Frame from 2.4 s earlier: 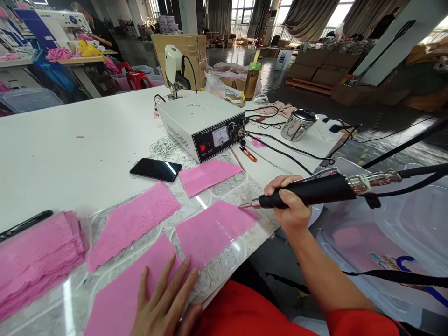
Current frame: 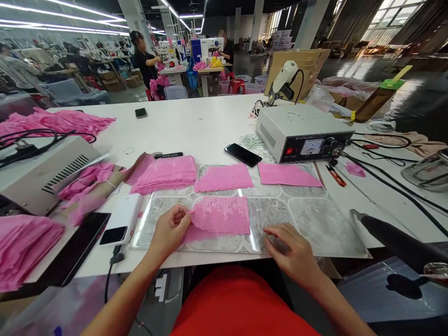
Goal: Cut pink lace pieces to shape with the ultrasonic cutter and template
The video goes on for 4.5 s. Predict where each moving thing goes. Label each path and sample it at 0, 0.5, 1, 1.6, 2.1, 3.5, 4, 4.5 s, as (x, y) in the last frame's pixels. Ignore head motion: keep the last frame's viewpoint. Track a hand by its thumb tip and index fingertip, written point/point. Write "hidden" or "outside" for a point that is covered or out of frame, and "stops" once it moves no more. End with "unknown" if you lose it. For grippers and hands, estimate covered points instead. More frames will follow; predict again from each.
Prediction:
pink lace piece with backing: (221, 215) (215, 221) (212, 221) (184, 155) (165, 170) stops
pink lace piece: (224, 177) (224, 177) (224, 177) (224, 177) (224, 177) (209, 193) (200, 219) (201, 216)
left hand: (192, 213)/(190, 219) (179, 236)/(182, 236) (174, 241)/(180, 239) (145, 154)/(149, 158) (137, 179)/(141, 182) (179, 202)/(182, 208) (187, 201)/(189, 202) (200, 189)/(200, 195)
right hand: (270, 239)/(265, 234) (247, 236)/(240, 231) (245, 227)/(240, 230) (207, 145)/(208, 150) (198, 172)/(194, 174) (237, 197)/(232, 201) (222, 199)/(217, 199) (219, 191)/(217, 193)

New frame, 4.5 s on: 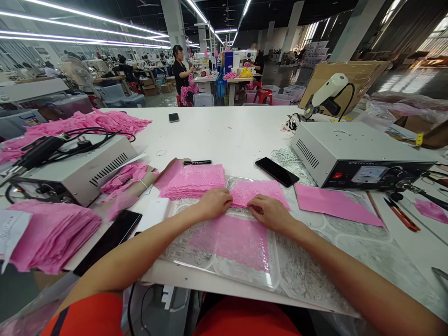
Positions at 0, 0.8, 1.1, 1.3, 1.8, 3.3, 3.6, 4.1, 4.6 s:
pink lace piece: (258, 193) (261, 194) (261, 193) (261, 194) (261, 194) (331, 243) (335, 254) (332, 255) (332, 255)
plain pink fabric piece: (335, 204) (335, 204) (335, 204) (335, 204) (335, 204) (335, 204) (335, 204) (327, 196) (329, 196)
left hand: (230, 201)/(228, 207) (231, 202)/(229, 206) (229, 200)/(229, 204) (229, 201)/(229, 204) (228, 200)/(230, 203) (303, 249)/(300, 253) (299, 262)/(300, 262) (312, 203)/(309, 195) (315, 203)/(311, 197)
right hand: (251, 208)/(247, 209) (239, 200)/(241, 207) stops

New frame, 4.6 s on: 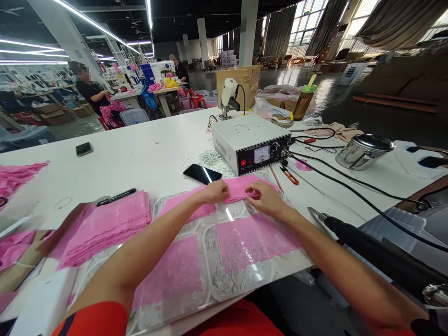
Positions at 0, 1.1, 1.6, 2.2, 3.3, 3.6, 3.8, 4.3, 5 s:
plain pink fabric piece: (242, 188) (257, 239) (256, 239) (255, 241) (255, 237) (245, 233) (247, 230) (224, 251) (177, 270)
left hand: (235, 198)/(233, 193) (233, 253)/(229, 262) (231, 257)/(230, 267) (232, 258)/(227, 265) (230, 259)/(231, 260) (228, 248)/(228, 254) (224, 244)/(224, 249) (195, 225)/(209, 241) (155, 278)/(159, 267)
right hand: (248, 197)/(246, 194) (288, 245)/(280, 244) (290, 250)/(279, 246) (285, 254)/(275, 248) (240, 258)/(240, 264) (258, 244)/(254, 247) (273, 236)/(268, 238) (214, 225)/(208, 228) (214, 266)/(212, 269)

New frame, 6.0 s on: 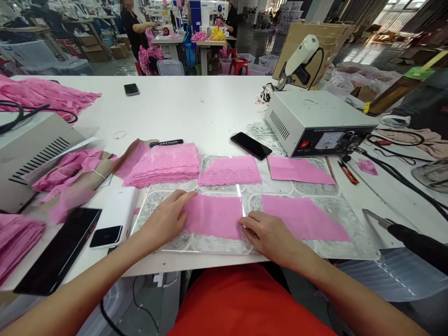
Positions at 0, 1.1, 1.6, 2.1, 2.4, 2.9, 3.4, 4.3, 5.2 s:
black handheld ultrasonic cutter: (417, 244) (417, 244) (417, 244) (417, 244) (417, 244) (417, 244) outside outside outside
plain pink fabric piece: (305, 217) (287, 214) (288, 215) (293, 215) stops
left hand: (182, 211)/(198, 195) (259, 225)/(273, 230) (248, 225)/(276, 225) (258, 213)/(288, 218) (283, 220)/(301, 213) (290, 221)/(310, 211) (297, 225)/(316, 219) (299, 227)/(319, 221) (301, 227)/(317, 222)
right hand: (247, 226)/(242, 228) (301, 233)/(292, 229) (311, 232)/(302, 224) (355, 227)/(344, 219) (364, 236)/(354, 226) (366, 235)/(357, 225) (405, 249)/(447, 247) outside outside

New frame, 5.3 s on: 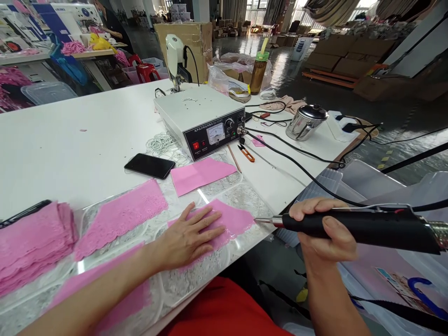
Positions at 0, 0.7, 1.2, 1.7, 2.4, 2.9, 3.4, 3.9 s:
black handheld ultrasonic cutter: (357, 228) (283, 270) (219, 305) (198, 312) outside outside outside outside
left hand: (213, 246)/(226, 229) (190, 254)/(199, 236) (192, 260)/(201, 240) (192, 259)/(200, 240) (137, 291)/(159, 272) outside/(147, 300) outside/(150, 295) outside/(152, 290)
right hand: (327, 218)/(320, 213) (301, 258)/(290, 241) (232, 285)/(224, 265) (211, 285)/(204, 269) (205, 311)/(199, 285) (166, 326)/(158, 307) (165, 330)/(155, 309) (169, 326)/(157, 305)

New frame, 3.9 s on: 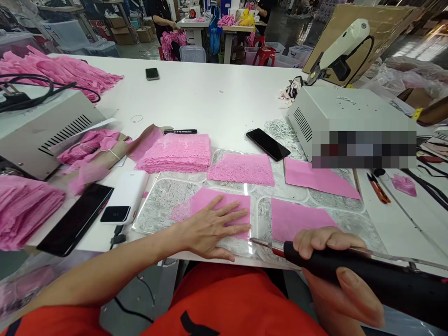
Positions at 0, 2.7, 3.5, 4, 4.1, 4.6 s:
black handheld ultrasonic cutter: (367, 273) (313, 248) (323, 248) (257, 230) (244, 226) (206, 226)
left hand: (234, 263)/(250, 228) (197, 222)/(206, 205) (185, 202)/(200, 194) (166, 207)/(191, 206) (165, 210)/(192, 207) (172, 210)/(195, 206)
right hand: (344, 271)/(333, 249) (314, 245)/(313, 232) (324, 252)/(319, 233) unknown

